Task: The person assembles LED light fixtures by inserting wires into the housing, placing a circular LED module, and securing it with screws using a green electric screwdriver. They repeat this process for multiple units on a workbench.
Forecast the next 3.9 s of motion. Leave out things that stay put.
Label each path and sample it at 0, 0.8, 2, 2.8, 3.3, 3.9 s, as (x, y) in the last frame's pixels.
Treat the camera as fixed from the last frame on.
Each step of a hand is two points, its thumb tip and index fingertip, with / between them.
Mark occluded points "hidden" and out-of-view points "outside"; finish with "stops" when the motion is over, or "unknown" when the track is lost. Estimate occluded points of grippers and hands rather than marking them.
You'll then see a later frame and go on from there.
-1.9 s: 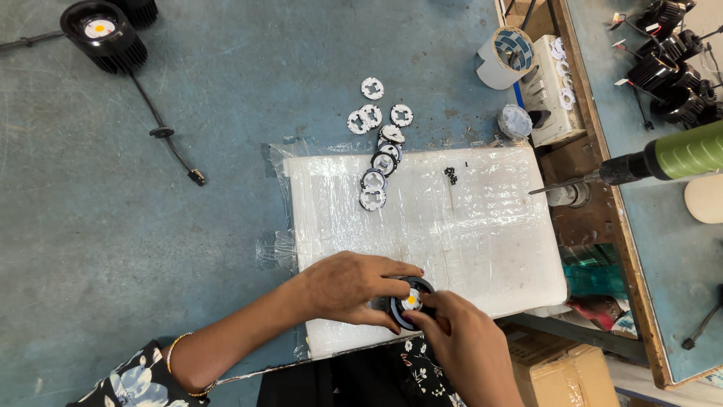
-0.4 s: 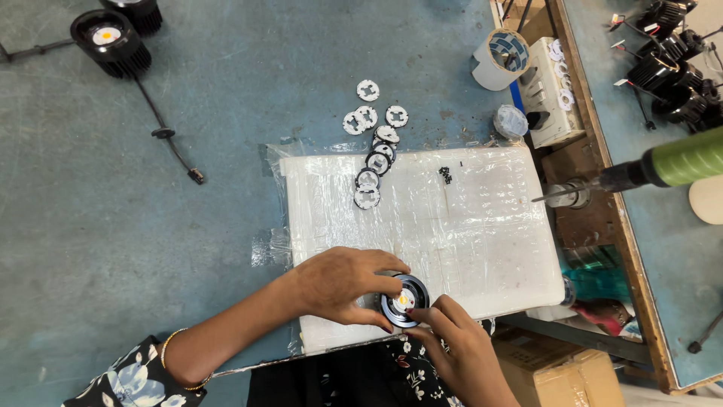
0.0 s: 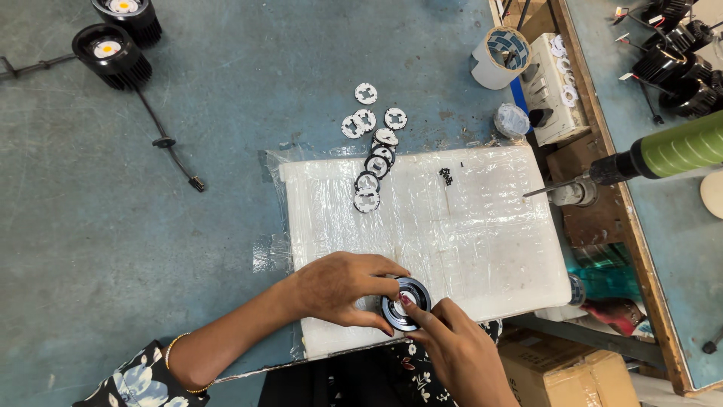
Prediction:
black round LED housing with cable: (406, 303) (408, 304) (404, 306) (408, 313) (414, 321) (410, 314)
left hand: (388, 337)/(399, 297) (391, 336)/(399, 302) (390, 308)/(404, 295) (397, 324)/(413, 294) (390, 319)/(408, 306) (383, 312)/(405, 299)
right hand: (413, 337)/(405, 297) (415, 335)/(420, 314) (389, 329)/(430, 281) (401, 333)/(401, 280) (408, 340)/(403, 287) (470, 193)/(468, 182)

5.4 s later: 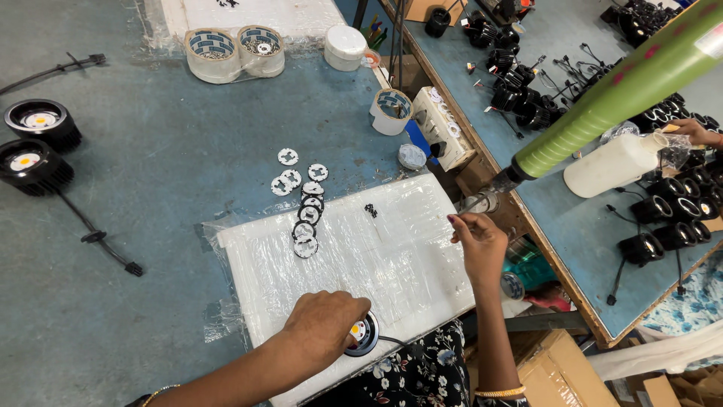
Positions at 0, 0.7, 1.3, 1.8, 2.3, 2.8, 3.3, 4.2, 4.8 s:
green electric screwdriver: (616, 96) (616, 96) (616, 96) (563, 138) (432, 278) (408, 296) (424, 278) (570, 268) outside
small black screw: (454, 216) (433, 201) (446, 228) (431, 236) (376, 334) hidden hidden hidden hidden
left hand: (354, 345)/(357, 320) (354, 342)/(358, 319) (358, 341)/(356, 322) (360, 334)/(360, 319) (358, 328)/(368, 325) (363, 326)/(369, 324) (363, 330)/(367, 327) (369, 234)/(366, 229) (375, 197)/(374, 199)
right hand: (453, 219)/(452, 218) (428, 202)/(435, 207) (452, 239)/(454, 222) (656, 139)/(573, 119) (649, 261)/(540, 242) (584, 309)/(496, 269) (596, 316)/(484, 269) (672, 251)/(546, 235) (663, 245)/(537, 236)

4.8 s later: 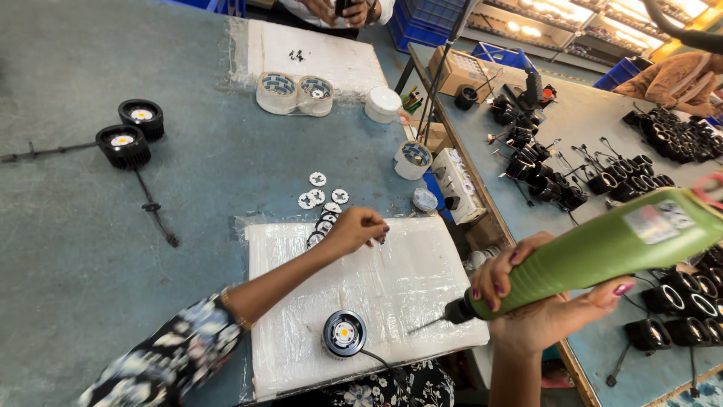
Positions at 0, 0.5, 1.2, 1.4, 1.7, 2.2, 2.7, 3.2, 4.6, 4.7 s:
green electric screwdriver: (593, 251) (587, 238) (582, 235) (580, 237) (581, 239) (551, 245) (529, 238) (517, 231) (560, 221) (565, 219)
small black screw: hidden (377, 261) (379, 265) (380, 265) (382, 266) (373, 316) (364, 313) hidden hidden hidden
left hand: (387, 229)/(385, 232) (372, 259)/(372, 265) (374, 262)/(372, 270) (377, 261)/(375, 272) (379, 260)/(378, 275) (363, 378)/(343, 294) (352, 368)/(354, 328) (354, 370)/(356, 341) (366, 254)/(371, 238) (377, 240)/(381, 231)
right hand: (635, 297)/(521, 272) (632, 298)/(518, 237) (620, 296)/(519, 238) (624, 296)/(525, 241) (629, 292)/(532, 247) (626, 282)/(517, 247) (583, 284)/(471, 255) (563, 279)/(453, 253) (624, 253)/(513, 243) (617, 251)/(507, 247)

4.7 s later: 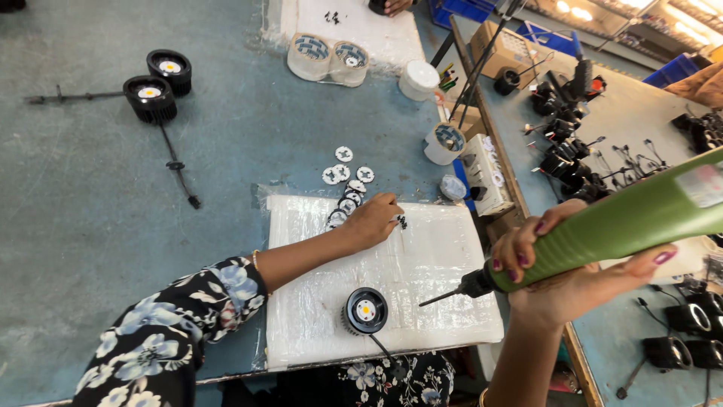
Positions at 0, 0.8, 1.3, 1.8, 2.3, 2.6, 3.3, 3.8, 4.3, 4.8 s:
green electric screwdriver: (610, 226) (629, 235) (623, 238) (620, 234) (612, 241) (601, 238) (571, 249) (551, 238) (537, 233) (514, 204)
small black screw: hidden (410, 284) (409, 286) (405, 286) (399, 292) (398, 290) (382, 292) (370, 288) hidden hidden
left hand: (397, 223)/(402, 214) (404, 281)/(409, 270) (406, 292)/(416, 272) (404, 296)/(411, 268) (403, 333)/(395, 251) (381, 346)/(368, 281) (359, 342)/(370, 306) stops
right hand: (672, 269)/(546, 249) (701, 297)/(571, 248) (703, 299)/(568, 251) (693, 290)/(567, 253) (688, 297)/(561, 257) (670, 292)/(554, 258) (637, 307)/(526, 243) (610, 296)/(499, 239) (595, 276)/(474, 237) (536, 251)/(439, 222)

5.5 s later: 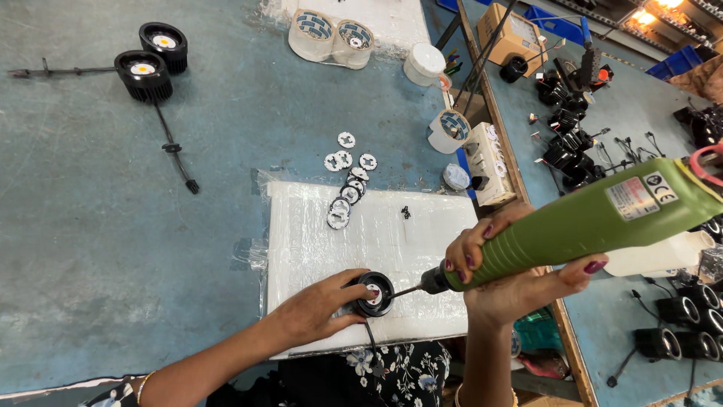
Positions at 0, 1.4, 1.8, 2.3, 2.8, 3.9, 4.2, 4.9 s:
black round LED housing with cable: (373, 294) (375, 299) (376, 300) (376, 303) (377, 303) (377, 305) (375, 301) (356, 271)
green electric screwdriver: (576, 225) (545, 261) (567, 273) (550, 274) (546, 279) (531, 322) (549, 295) (721, 158)
left hand: (362, 326)/(371, 296) (365, 333)/(370, 296) (376, 332)/(387, 285) (377, 333)/(388, 289) (377, 334)/(388, 289) (380, 334)/(390, 291) (378, 330)/(388, 286) (355, 278)/(380, 250)
right hand: (617, 276)/(498, 238) (483, 246)/(495, 247) (514, 260)/(516, 256) (500, 267)/(503, 263) (507, 274)/(509, 273) (490, 300)/(482, 318) (480, 285)/(492, 284) (494, 282)/(508, 279)

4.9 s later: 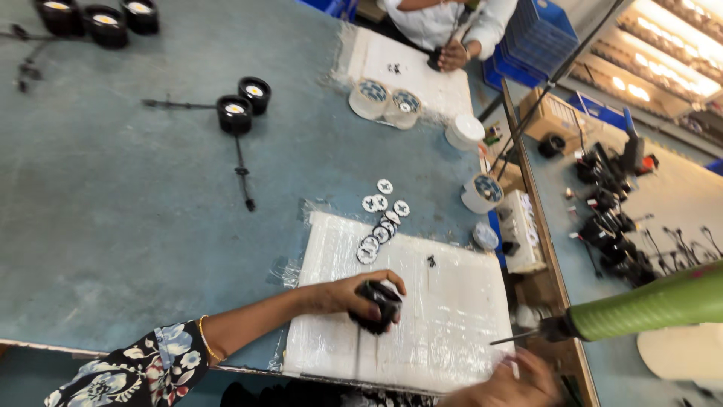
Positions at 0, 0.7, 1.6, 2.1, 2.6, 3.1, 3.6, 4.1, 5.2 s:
black round LED housing with cable: (376, 305) (280, 120) hidden hidden (283, 110) (283, 110) hidden hidden hidden
black finned housing with loose LED chip: hidden hidden hidden (623, 269) (610, 376) (363, 323) (337, 305) (314, 273) (320, 273)
left hand: (374, 311)/(401, 291) (311, 130)/(286, 84) unknown
right hand: (515, 347)/(529, 347) (430, 313)/(432, 309) (590, 278)/(620, 270) (592, 273)/(623, 252) (625, 385)/(606, 365) (392, 335)/(370, 314) (370, 320)/(363, 304) (311, 325)/(314, 312) (323, 323)/(319, 320)

